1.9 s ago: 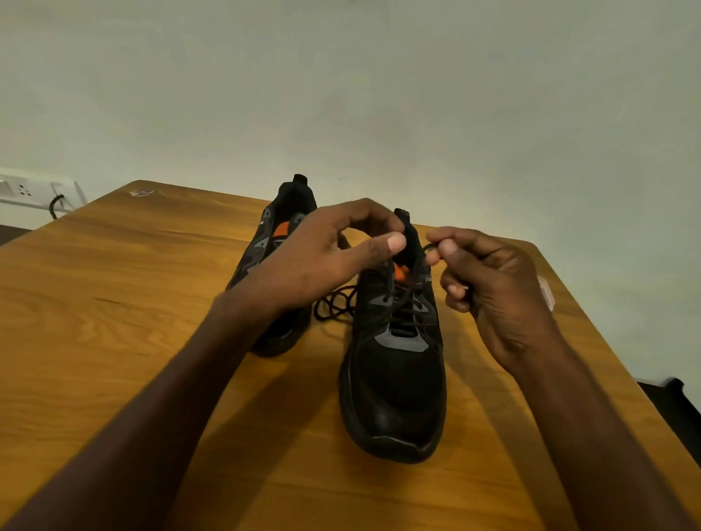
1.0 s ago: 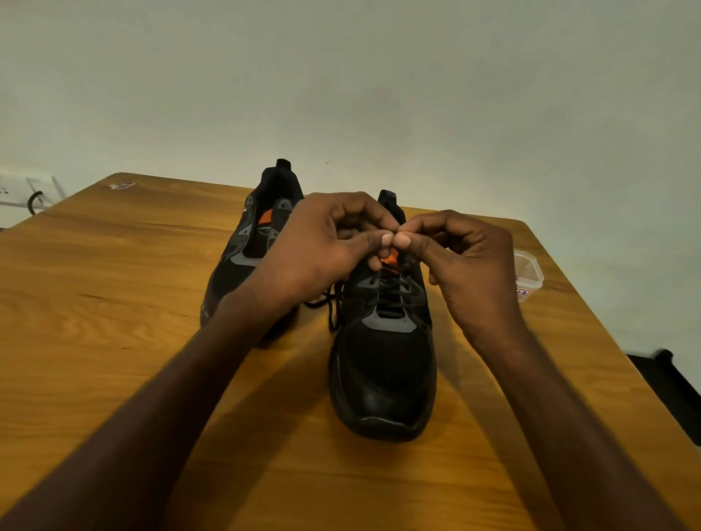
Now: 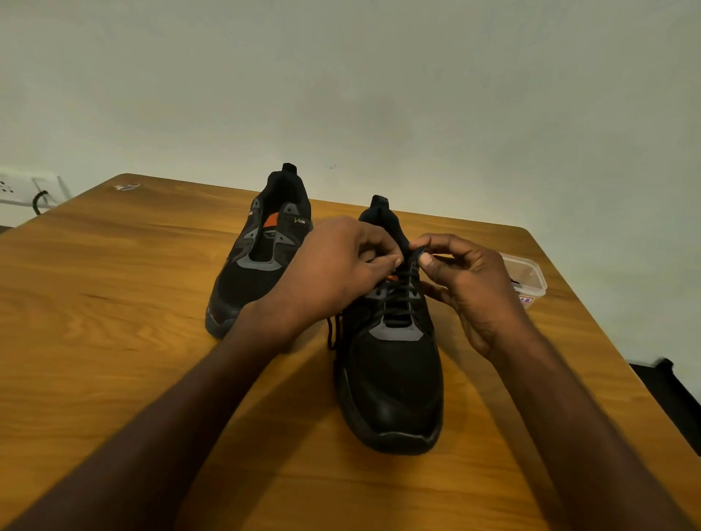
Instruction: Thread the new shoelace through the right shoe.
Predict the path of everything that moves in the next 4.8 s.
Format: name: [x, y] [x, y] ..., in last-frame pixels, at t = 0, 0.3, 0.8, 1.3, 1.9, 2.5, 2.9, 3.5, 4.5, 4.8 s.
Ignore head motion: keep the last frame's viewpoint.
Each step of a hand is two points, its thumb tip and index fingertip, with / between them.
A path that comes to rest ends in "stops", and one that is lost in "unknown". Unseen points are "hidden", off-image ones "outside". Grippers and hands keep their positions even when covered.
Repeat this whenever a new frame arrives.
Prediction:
black sneaker with orange tongue tab: [391, 334] [380, 329] [371, 333] [375, 331] [378, 326] [378, 327] [378, 325] [379, 326] [373, 324] [373, 324]
black shoelace: [398, 300] [389, 298] [379, 301] [383, 298] [385, 288] [385, 289] [384, 292] [385, 292] [381, 287] [383, 285]
left hand: [395, 253]/[401, 255] [400, 258]/[407, 254] [386, 263]/[395, 265] [400, 261]/[393, 265] [366, 218]/[370, 254] [363, 223]/[366, 253] [363, 224]/[368, 252] [382, 235]/[364, 235] [370, 194]/[362, 232] [386, 213]/[397, 213]
right hand: [424, 262]/[414, 246] [420, 261]/[411, 244] [415, 262]/[406, 246] [413, 259]/[405, 239] [469, 224]/[468, 221] [524, 225]/[504, 229] [419, 247]/[416, 253] [427, 247]/[421, 250] [422, 260]/[409, 237] [446, 231]/[418, 199]

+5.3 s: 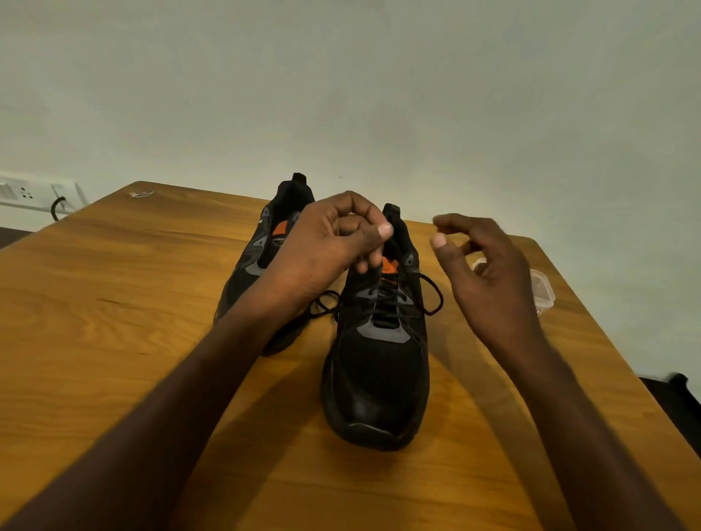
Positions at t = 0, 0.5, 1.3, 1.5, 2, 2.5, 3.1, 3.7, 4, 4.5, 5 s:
black sneaker with orange tongue tab: [380, 334] [380, 334] [397, 349] [403, 355] [406, 357] [408, 357] [412, 356] [407, 352] [405, 353] [394, 351] [403, 347]
black shoelace: [389, 299] [386, 303] [406, 313] [412, 320] [415, 323] [416, 322] [419, 320] [416, 317] [404, 320] [391, 299] [418, 292]
left hand: [382, 228]/[379, 229] [392, 237]/[390, 237] [373, 267]/[390, 253] [380, 269]/[396, 257] [381, 274]/[388, 262] [388, 276]/[389, 263] [380, 275]/[374, 269] [386, 266]/[382, 266] [378, 260]/[384, 263] [379, 253]/[378, 258] [338, 260]/[358, 243]
right hand: [439, 238]/[440, 222] [405, 253]/[404, 233] [415, 256]/[411, 241] [410, 264]/[407, 261] [408, 266]/[405, 262] [426, 246]/[406, 262] [439, 240]/[410, 262] [430, 246]/[422, 258] [386, 272]/[382, 264] [366, 299]/[373, 292] [523, 208]/[525, 201]

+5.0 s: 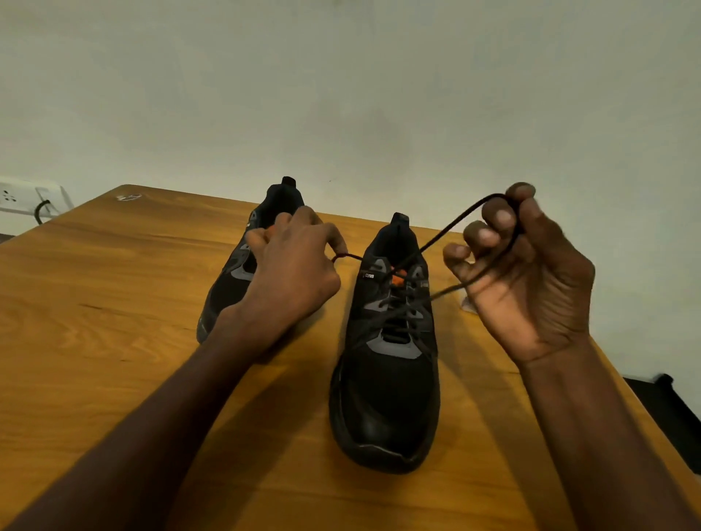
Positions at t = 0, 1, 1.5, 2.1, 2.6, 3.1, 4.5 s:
black sneaker with orange tongue tab: [390, 350] [390, 350] [390, 350] [390, 350] [390, 350] [390, 350] [374, 358]
black shoelace: [405, 296] [399, 315] [397, 310] [398, 312] [396, 314] [397, 313] [382, 327]
left hand: [327, 263]/[347, 246] [393, 278]/[399, 272] [359, 266]/[383, 256] [387, 239]/[388, 241] [392, 260]/[393, 240] [387, 254]/[388, 253] [395, 265]/[391, 265]
right hand: [507, 211]/[509, 205] [412, 268]/[411, 268] [429, 251]/[417, 247] [435, 248]/[426, 236] [419, 252]/[416, 238] [418, 248]/[413, 234] [415, 275]/[402, 265]

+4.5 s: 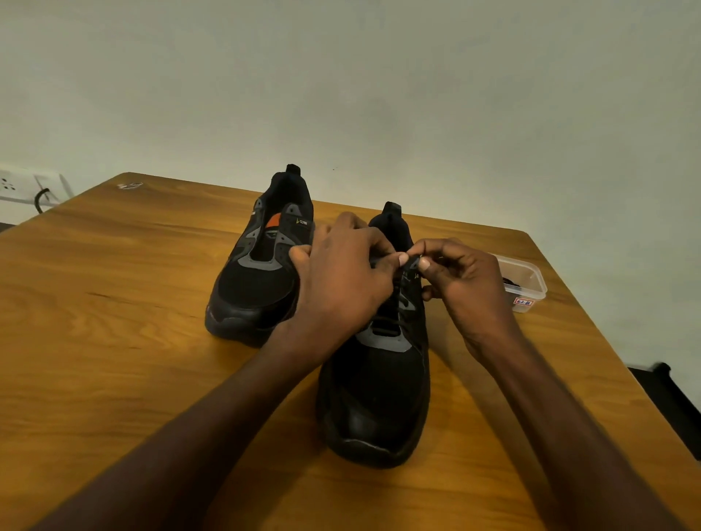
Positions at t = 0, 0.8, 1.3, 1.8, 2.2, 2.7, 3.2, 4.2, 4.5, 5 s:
black sneaker with orange tongue tab: [381, 344] [382, 341] [388, 322] stops
black shoelace: [389, 314] [389, 306] [390, 290] stops
left hand: [401, 253]/[398, 253] [390, 238]/[404, 254] [372, 215]/[387, 223] [364, 212]/[387, 241] [367, 215]/[382, 241] [361, 213]/[367, 226] [383, 225]/[382, 245] [374, 249]/[391, 245] [365, 254]/[377, 232] [353, 253]/[364, 253]
right hand: [421, 263]/[409, 253] [429, 257]/[417, 250] [413, 257]/[413, 248] [520, 214]/[527, 206] [411, 262]/[412, 256] [410, 254]/[410, 254] [416, 253]/[415, 253] [417, 262]/[414, 250] [424, 257]/[421, 243] [433, 255]/[424, 249]

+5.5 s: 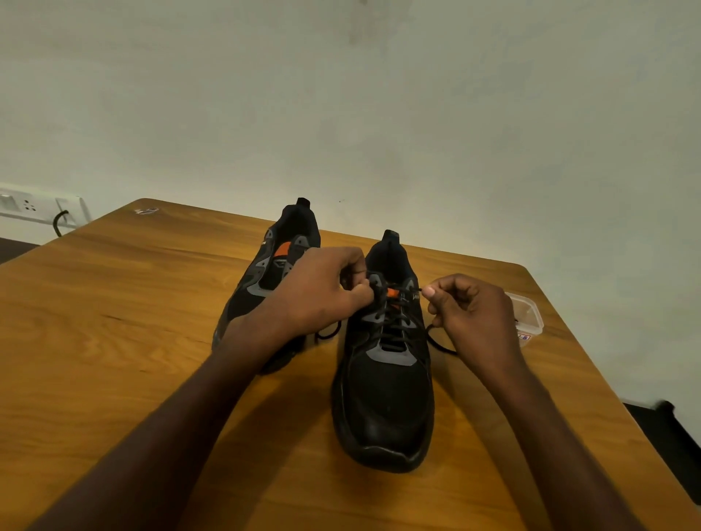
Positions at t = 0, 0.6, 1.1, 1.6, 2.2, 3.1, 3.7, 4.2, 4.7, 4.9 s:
black shoelace: [392, 322] [362, 323] [361, 366] [402, 300] [383, 303] [391, 309] [389, 318] [398, 339] [398, 345] [406, 349]
left hand: [369, 288]/[364, 288] [390, 253]/[374, 302] [392, 318]/[384, 332] [402, 280]/[406, 273] [400, 228]/[388, 237] [369, 278]/[363, 270] [370, 308]/[369, 310] [391, 300]/[384, 302] [362, 299]/[347, 324] [370, 243]/[382, 268]
right hand: [429, 288]/[425, 295] [370, 318]/[354, 297] [375, 339]/[373, 335] [451, 200]/[431, 222] [404, 243]/[399, 236] [402, 295]/[410, 273] [400, 308]/[402, 302] [424, 323]/[423, 331] [442, 336]/[431, 336] [444, 279]/[423, 284]

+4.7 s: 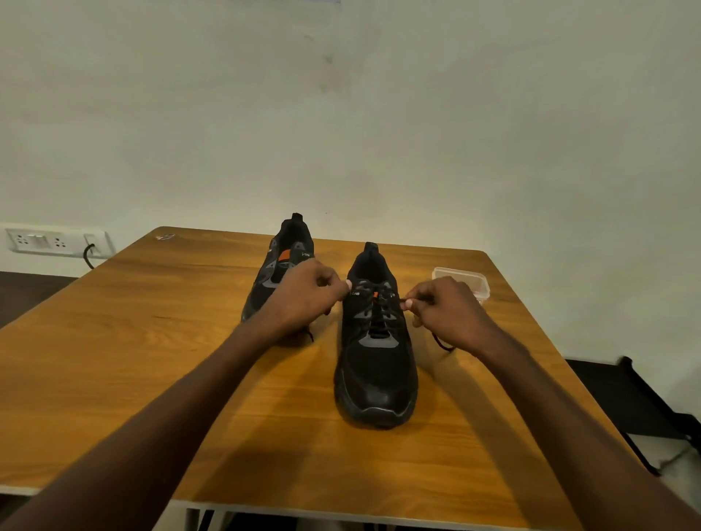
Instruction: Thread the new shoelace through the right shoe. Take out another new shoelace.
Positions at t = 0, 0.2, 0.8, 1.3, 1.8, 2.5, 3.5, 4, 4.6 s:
black sneaker with orange tongue tab: [375, 340] [375, 340] [375, 340] [375, 340] [375, 340] [375, 340] [378, 326] [397, 305] [397, 305]
black shoelace: [377, 310] [379, 307] [376, 296] [378, 299] [381, 299] [383, 296] [402, 278] stops
left hand: [348, 279]/[339, 298] [348, 239]/[359, 256] [380, 266]/[381, 269] [376, 274]/[371, 272] [373, 275]/[380, 272] [360, 259]/[357, 272] [362, 288]/[363, 295] [381, 266]/[383, 236] [462, 314]/[456, 286]
right hand: [408, 301]/[401, 303] [400, 258]/[387, 263] [388, 272]/[383, 260] [390, 260]/[388, 266] [390, 274]/[385, 278] [429, 284]/[429, 284] [368, 315]/[390, 284] [426, 275]/[431, 263] [472, 276]/[471, 275]

